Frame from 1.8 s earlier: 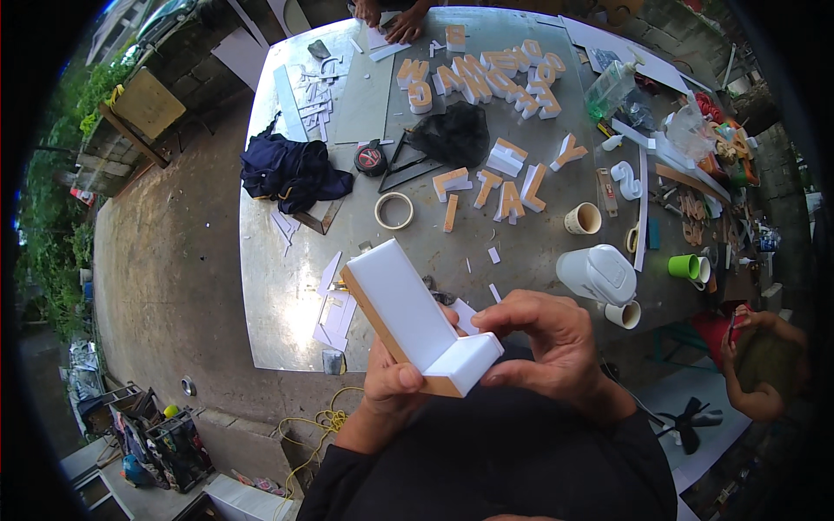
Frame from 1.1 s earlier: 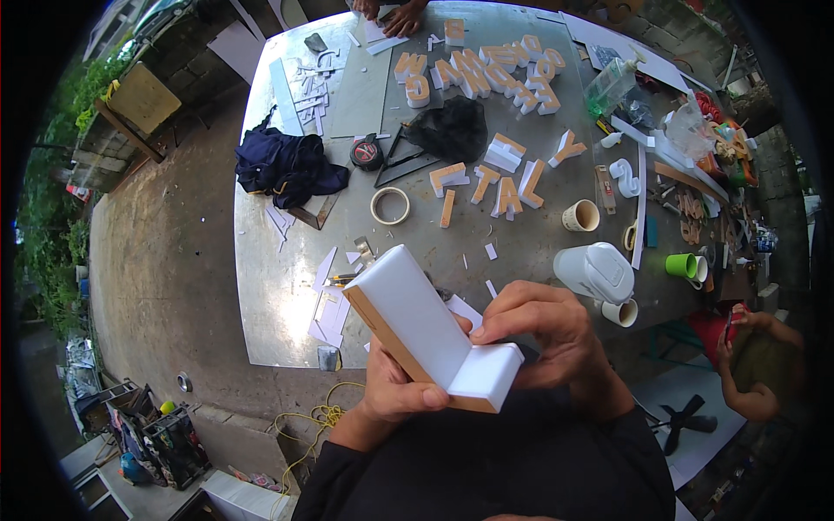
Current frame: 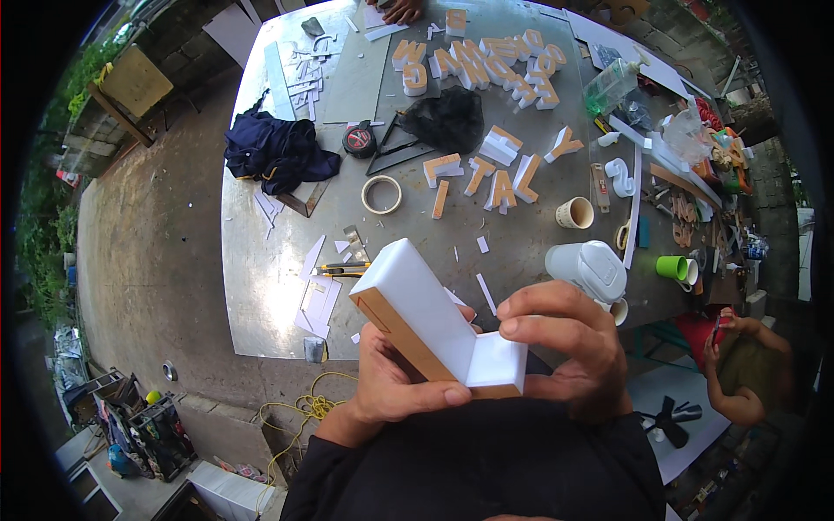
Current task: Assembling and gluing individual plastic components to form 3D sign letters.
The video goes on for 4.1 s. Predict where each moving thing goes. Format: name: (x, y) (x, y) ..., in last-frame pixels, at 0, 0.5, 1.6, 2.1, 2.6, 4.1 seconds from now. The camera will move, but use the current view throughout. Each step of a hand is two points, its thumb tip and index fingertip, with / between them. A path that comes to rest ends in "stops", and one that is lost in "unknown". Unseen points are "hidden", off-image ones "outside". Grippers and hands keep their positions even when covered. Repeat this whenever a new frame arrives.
white L-shaped sign letter with brown backing: (433, 328) (449, 341) (448, 318) (442, 333) (468, 362) (428, 309)
left hand: (467, 397)/(462, 309) (474, 412)/(475, 332) (478, 378)/(471, 309) (461, 392)/(462, 307) (444, 428)/(488, 334) (470, 362)/(441, 272)
right hand: (502, 370)/(502, 335) (524, 364)/(512, 348) (510, 350)/(501, 329) (536, 378)/(516, 286) (506, 364)/(464, 320) (483, 389)/(497, 259)

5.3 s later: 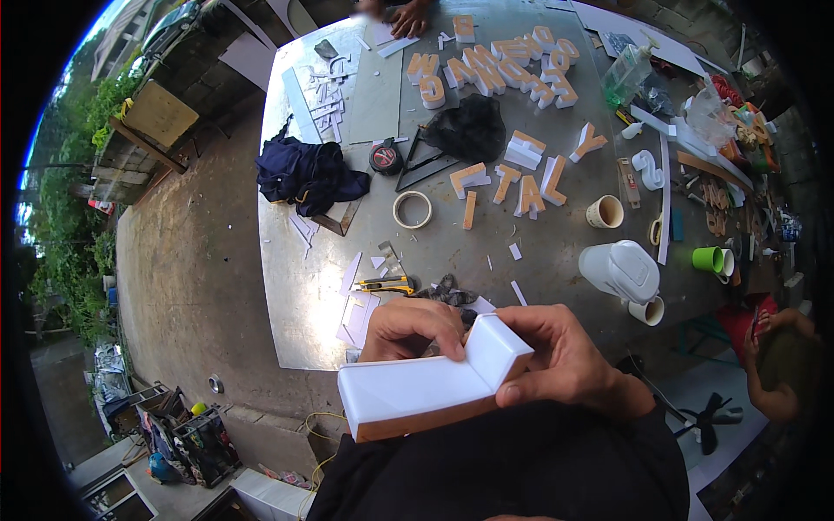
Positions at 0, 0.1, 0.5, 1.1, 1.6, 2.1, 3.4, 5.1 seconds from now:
white L-shaped sign letter with brown backing: (433, 384) (433, 385) (444, 411) (446, 424) (441, 416) (436, 378) (415, 362) (434, 367)
left hand: (443, 388)/(457, 354) (444, 389)/(455, 355) (401, 381)/(431, 337) (465, 393)/(487, 363) (464, 381)/(484, 353) (438, 368)/(454, 339) (408, 363)/(429, 339) (392, 380)/(395, 316)
right hand: (499, 406)/(467, 330) (497, 406)/(464, 333) (507, 422)/(475, 361) (505, 429)/(474, 380) (499, 423)/(472, 376) (498, 407)/(471, 336) (476, 389)/(448, 326) (468, 404)/(482, 354)

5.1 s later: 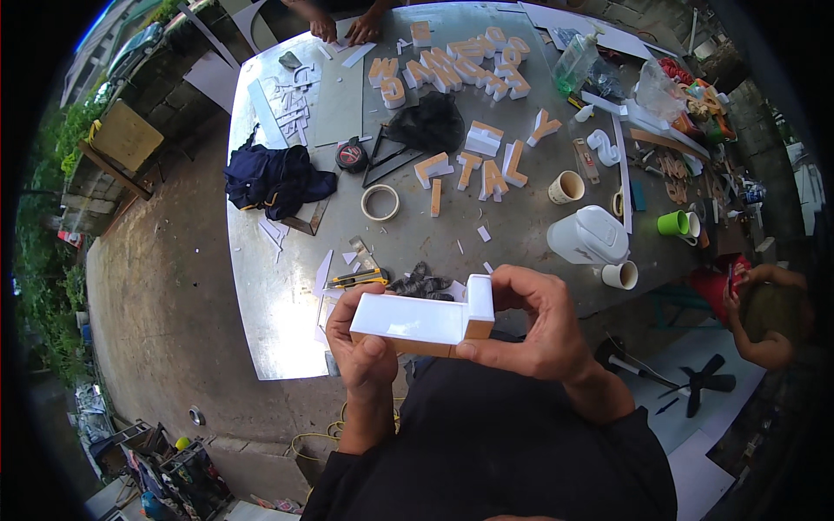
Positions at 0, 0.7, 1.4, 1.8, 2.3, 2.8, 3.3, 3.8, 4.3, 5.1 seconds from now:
white L-shaped sign letter with brown backing: (422, 320) (417, 360) (415, 397) (380, 356) (375, 335) (415, 356) (417, 372) (428, 362) (424, 368) (434, 375)
left hand: (380, 340)/(376, 281) (360, 400)/(374, 305) (412, 420)/(411, 360) (348, 360)/(368, 316) (338, 343)/(360, 301) (327, 386)/(371, 303) (396, 379)/(418, 320) (408, 370)/(425, 298) (385, 372)/(356, 331) (395, 388)/(358, 340)
right hand: (464, 351)/(469, 300) (433, 392)/(449, 333) (430, 416)/(403, 320) (412, 423)/(422, 327) (394, 395)/(407, 351) (425, 427)/(415, 372) (432, 440)/(412, 383) (447, 432)/(422, 372) (453, 428)/(430, 373) (484, 421)/(434, 364)

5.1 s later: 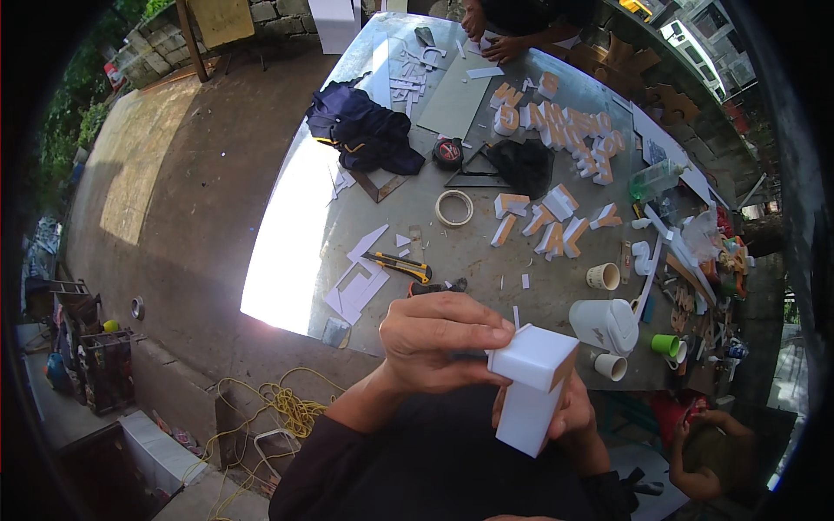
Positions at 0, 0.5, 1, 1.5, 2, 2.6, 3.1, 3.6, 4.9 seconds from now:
white L-shaped sign letter with brown backing: (534, 380) (508, 348) (524, 338) (559, 321) (588, 306) (584, 291) (578, 300) (588, 321) (588, 310)
left hand: (503, 382)/(504, 326) (499, 405)/(506, 308) (522, 351)/(525, 310) (590, 342)/(578, 315) (620, 322)/(598, 305) (612, 293)/(587, 281) (604, 303)/(575, 282) (612, 330)/(591, 285) (602, 322)/(576, 306)
right hand: (550, 434)/(508, 374) (490, 412)/(511, 360) (503, 399)/(536, 361) (537, 374)/(557, 346) (578, 348)/(589, 315) (582, 330)/(581, 309) (576, 342)/(571, 311) (570, 356)/(564, 316) (636, 341)/(592, 289)

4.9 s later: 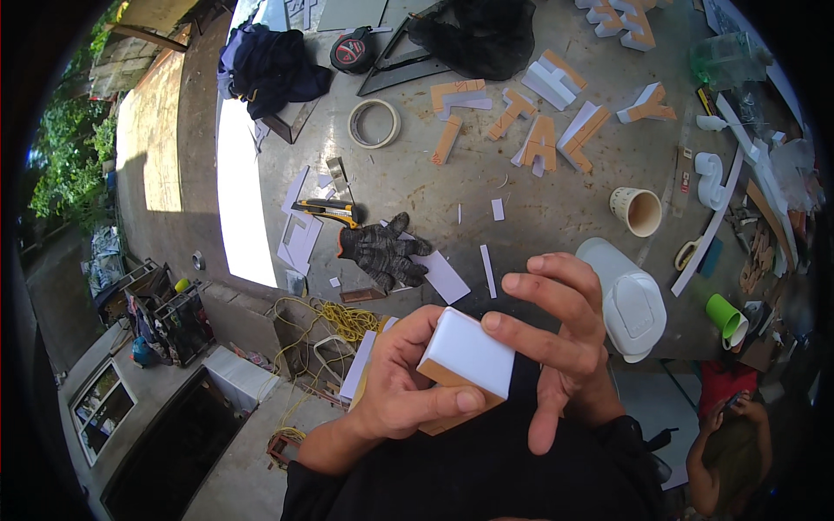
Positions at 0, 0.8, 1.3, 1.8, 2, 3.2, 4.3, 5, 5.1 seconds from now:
white L-shaped sign letter with brown backing: (465, 365) (376, 346) (355, 364) (309, 376) (291, 366) (275, 392) (452, 504) (379, 421) (369, 421)
yellow and black utility knife: (328, 210) (328, 210) (328, 210) (328, 210) (328, 210) (322, 216) outside (514, 343) (513, 312)
left hand: (477, 401)/(474, 329) (383, 351)/(384, 312) (352, 366)/(361, 324) (305, 381)/(310, 336) (286, 373)/(292, 328) (276, 417)/(286, 365) (440, 519)/(489, 495) (293, 369)/(441, 379) (269, 367)/(424, 377)
right hand: (533, 458)/(499, 315) outside/(590, 493) outside (493, 309)/(512, 296) (478, 301)/(498, 288) (359, 211)/(358, 199) (488, 511)/outside (512, 302)/(536, 296) (512, 285)/(534, 278)

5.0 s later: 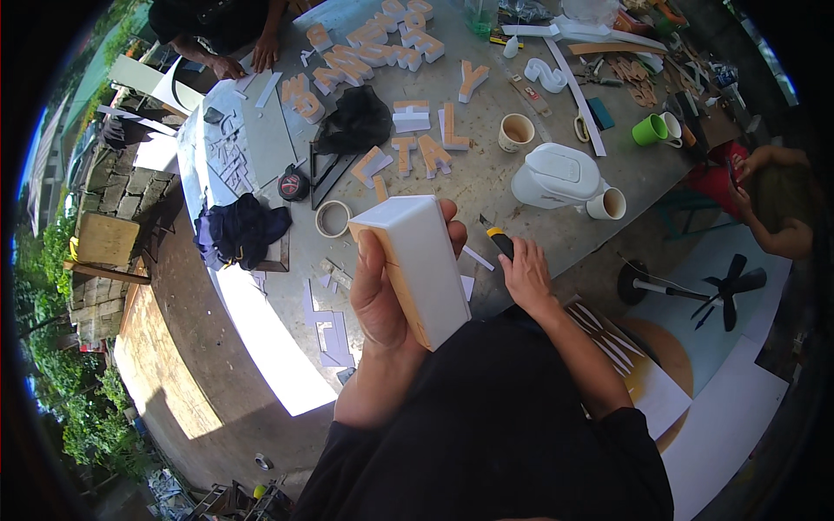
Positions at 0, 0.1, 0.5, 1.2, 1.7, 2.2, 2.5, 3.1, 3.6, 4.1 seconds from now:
white L-shaped sign letter with brown backing: (414, 263) (407, 264) (409, 262) (420, 274) (424, 281) (415, 249) (451, 236) (407, 279) (454, 320) (445, 316)
yellow and black utility knife: (499, 240) (492, 238) (481, 251) (481, 251) (481, 251) (481, 251) (488, 242) (492, 236) (483, 237) (486, 311)
left hand: (342, 238)/(415, 196) (328, 241)/(404, 194) (356, 249)/(411, 188) (346, 258)/(414, 208) (364, 269)/(427, 214) (430, 260)/(402, 213) (482, 255)/(435, 207) (415, 282)/(412, 242) (473, 343)/(453, 285) (471, 349)/(437, 285)
right hand: (503, 257)/(514, 239) (499, 255)/(508, 237) (493, 258)/(473, 250) (484, 312)/(446, 304) (481, 327)/(450, 315) (465, 336)/(462, 256) (468, 317)/(457, 261) (492, 257)/(505, 228) (488, 253)/(500, 238) (526, 347)/(530, 266)

